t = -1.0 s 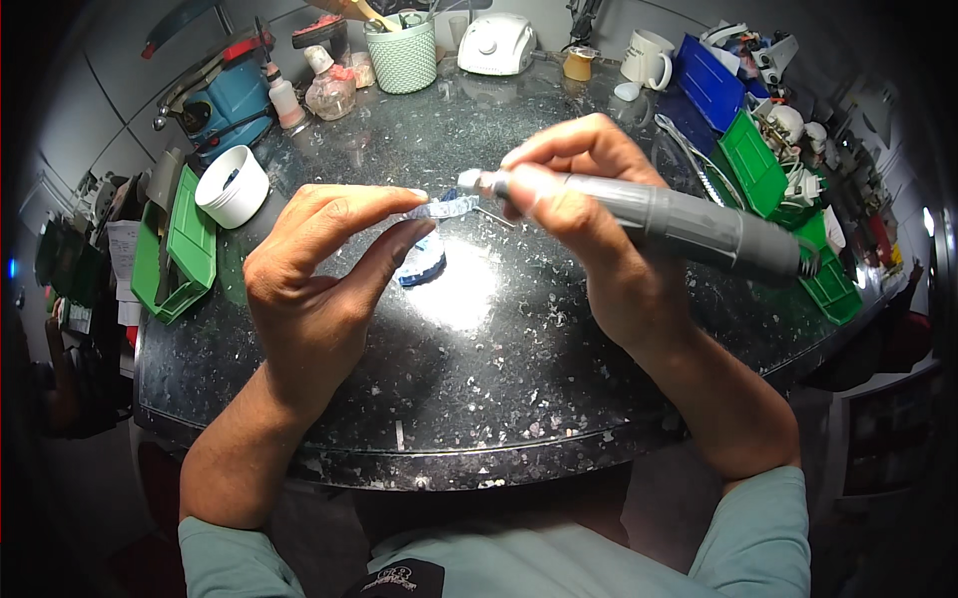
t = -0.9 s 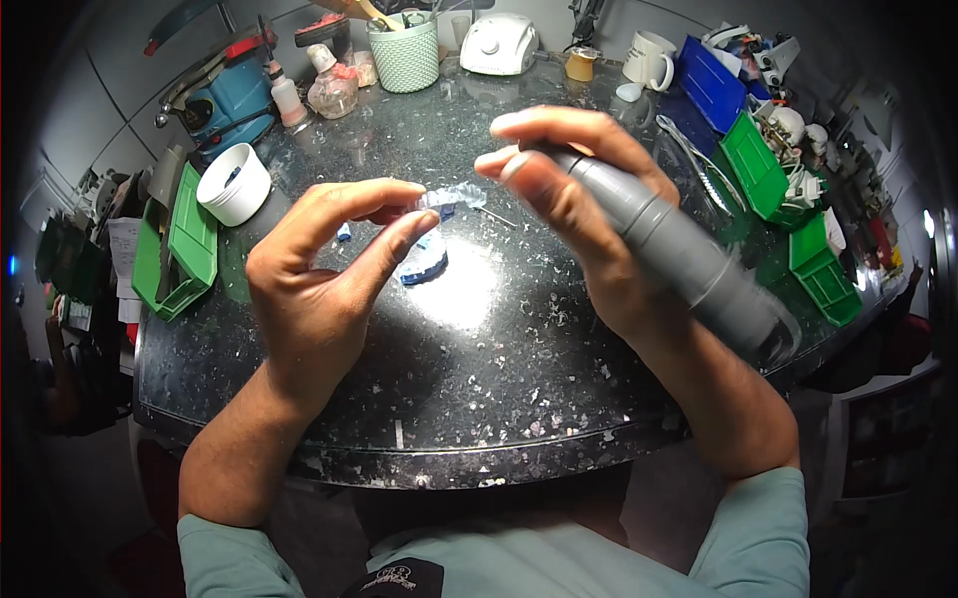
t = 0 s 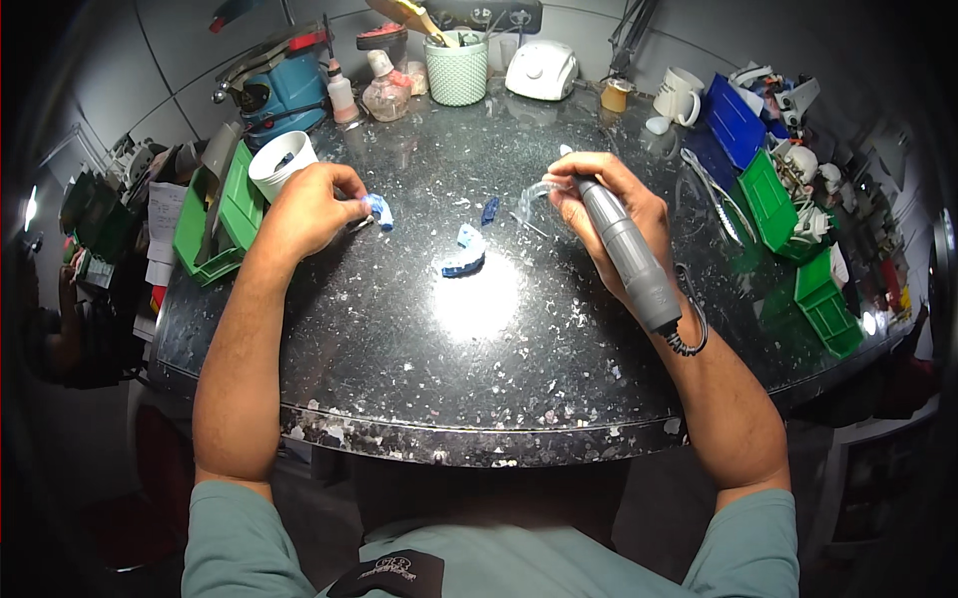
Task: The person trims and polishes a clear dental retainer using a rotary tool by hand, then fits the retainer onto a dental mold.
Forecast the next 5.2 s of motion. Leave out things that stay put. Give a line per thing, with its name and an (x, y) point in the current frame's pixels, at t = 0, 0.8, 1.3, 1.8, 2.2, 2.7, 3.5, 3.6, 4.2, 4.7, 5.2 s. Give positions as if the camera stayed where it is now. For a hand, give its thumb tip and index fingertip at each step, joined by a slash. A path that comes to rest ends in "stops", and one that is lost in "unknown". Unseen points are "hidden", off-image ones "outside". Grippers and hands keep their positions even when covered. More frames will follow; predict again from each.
gray rotary tool: (621, 251) (581, 295) (623, 255) (638, 243) (605, 286) (592, 307) (571, 316) (579, 316) (552, 309) (626, 223) (723, 137)
clear dental retainer: (534, 196) (596, 190) stops
blue dental mold: (379, 211) (485, 243) (495, 223) (510, 221) (510, 216) (492, 234) (497, 229) (503, 231) (508, 230) (412, 158) (436, 192)
clear dental retainer: (380, 208) (484, 238) (493, 220) (506, 212) (509, 210) (491, 231) (494, 226) (500, 228) (507, 226) (585, 196) (562, 211)
left hand: (364, 208)/(357, 201) (455, 206)/(497, 227) (490, 239)/(497, 207) (484, 223)/(513, 212) (468, 206)/(509, 215) (456, 200)/(521, 232) (468, 213)/(520, 232) (475, 212)/(528, 228) (495, 239)/(492, 233) (384, 155)/(405, 150) (435, 195)/(416, 157)
right hand: (557, 196)/(558, 170) (517, 241)/(514, 209) (524, 223)/(528, 194) (530, 214)/(534, 192) (528, 219)/(539, 183) (518, 250)/(514, 212) (517, 259)/(511, 209) (520, 254)/(520, 208) (523, 245)/(529, 210) (605, 183)/(617, 172) (677, 139)/(673, 149)

